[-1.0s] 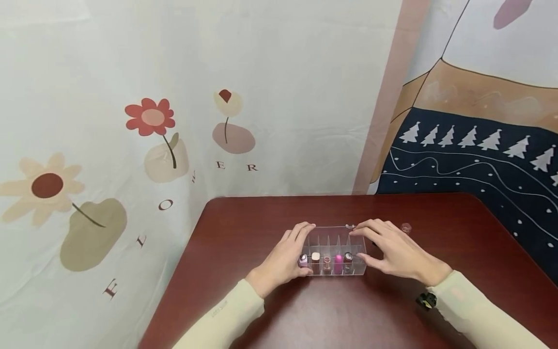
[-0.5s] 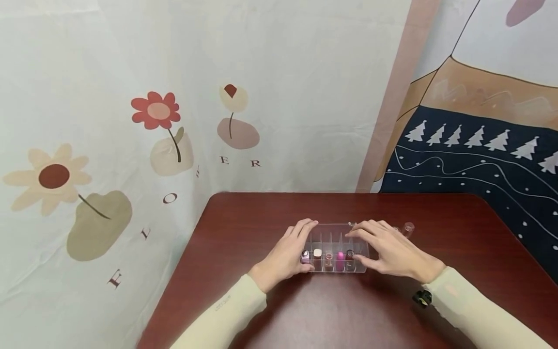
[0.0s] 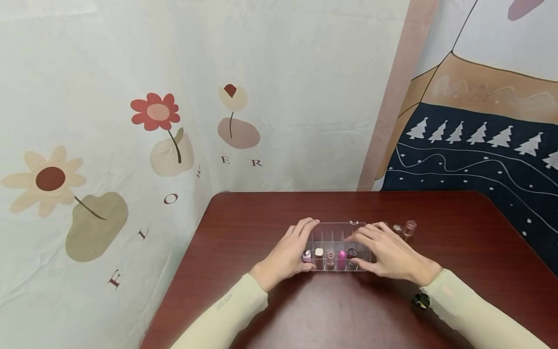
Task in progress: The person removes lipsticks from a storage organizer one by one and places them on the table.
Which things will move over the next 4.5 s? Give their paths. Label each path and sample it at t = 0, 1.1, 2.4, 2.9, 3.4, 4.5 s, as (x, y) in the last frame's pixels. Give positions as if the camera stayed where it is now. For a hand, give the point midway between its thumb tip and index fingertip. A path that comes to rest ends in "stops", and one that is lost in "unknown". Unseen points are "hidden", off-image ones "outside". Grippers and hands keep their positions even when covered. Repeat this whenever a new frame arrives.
dark lipstick with silver top: (352, 257) (354, 255) (362, 245) (374, 235) (390, 226) (418, 213)
right hand: (343, 253) (347, 254) (356, 239) (368, 232) (383, 223) (416, 206)

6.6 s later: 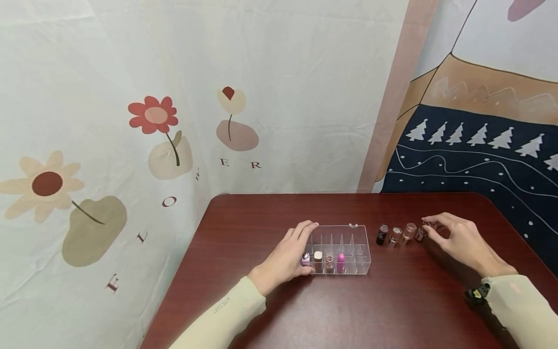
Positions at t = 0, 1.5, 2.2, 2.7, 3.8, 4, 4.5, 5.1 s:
right hand: (418, 227) (416, 227) (390, 229) (361, 243) (332, 259) (332, 258) (332, 257) (336, 254)

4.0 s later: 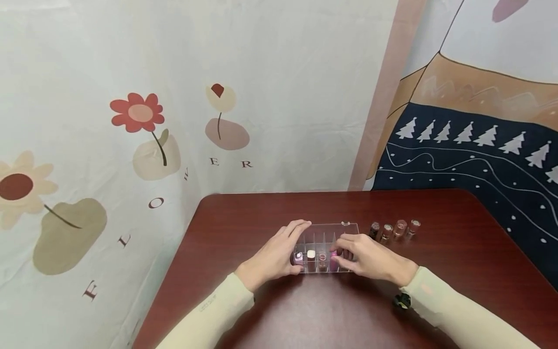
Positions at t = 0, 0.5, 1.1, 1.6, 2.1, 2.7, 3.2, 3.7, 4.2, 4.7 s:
bright pink lipstick: (334, 260) (334, 259) (336, 254) (341, 249) (350, 242) (363, 235) (372, 235) (377, 240) (379, 243) (377, 246)
right hand: (325, 258) (326, 256) (330, 253) (336, 247) (345, 239) (356, 231) (367, 232) (370, 234) (374, 240) (371, 243)

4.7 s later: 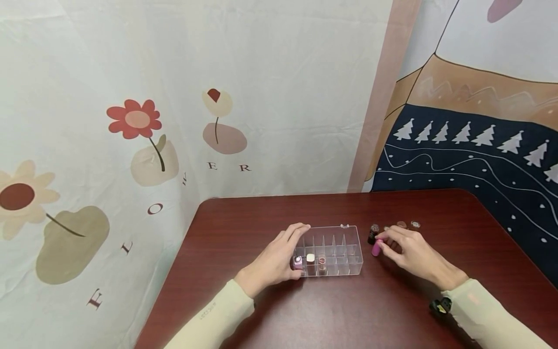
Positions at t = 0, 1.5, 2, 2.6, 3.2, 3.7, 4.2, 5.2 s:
right hand: (370, 245) (365, 239) (352, 242) (330, 249) (316, 257) (311, 260) (311, 260) (315, 253)

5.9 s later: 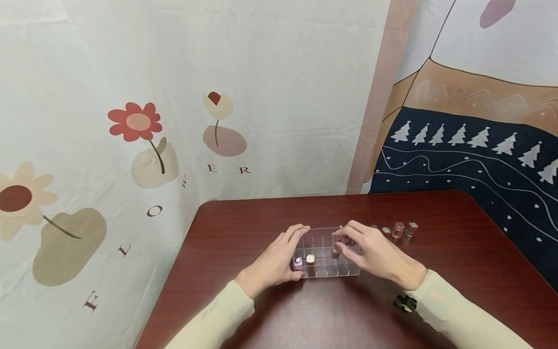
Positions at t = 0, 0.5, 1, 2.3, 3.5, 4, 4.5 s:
clear rose-gold lipstick: (337, 249) (345, 246) (356, 241) (386, 231) (392, 242) (390, 246) (389, 247)
right hand: (330, 243) (336, 238) (348, 237) (381, 224) (387, 236) (384, 241) (383, 243)

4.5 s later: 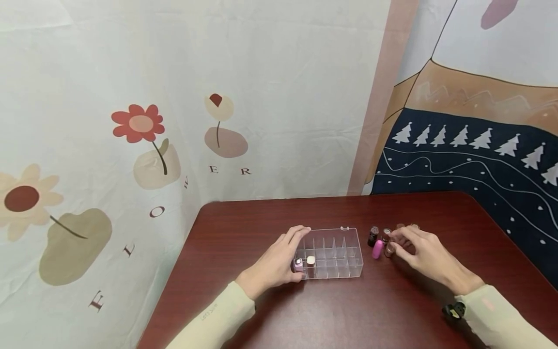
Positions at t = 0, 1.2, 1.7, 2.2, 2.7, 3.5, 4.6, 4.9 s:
right hand: (384, 244) (383, 239) (370, 239) (350, 242) (328, 248) (303, 259) (304, 263) (304, 263)

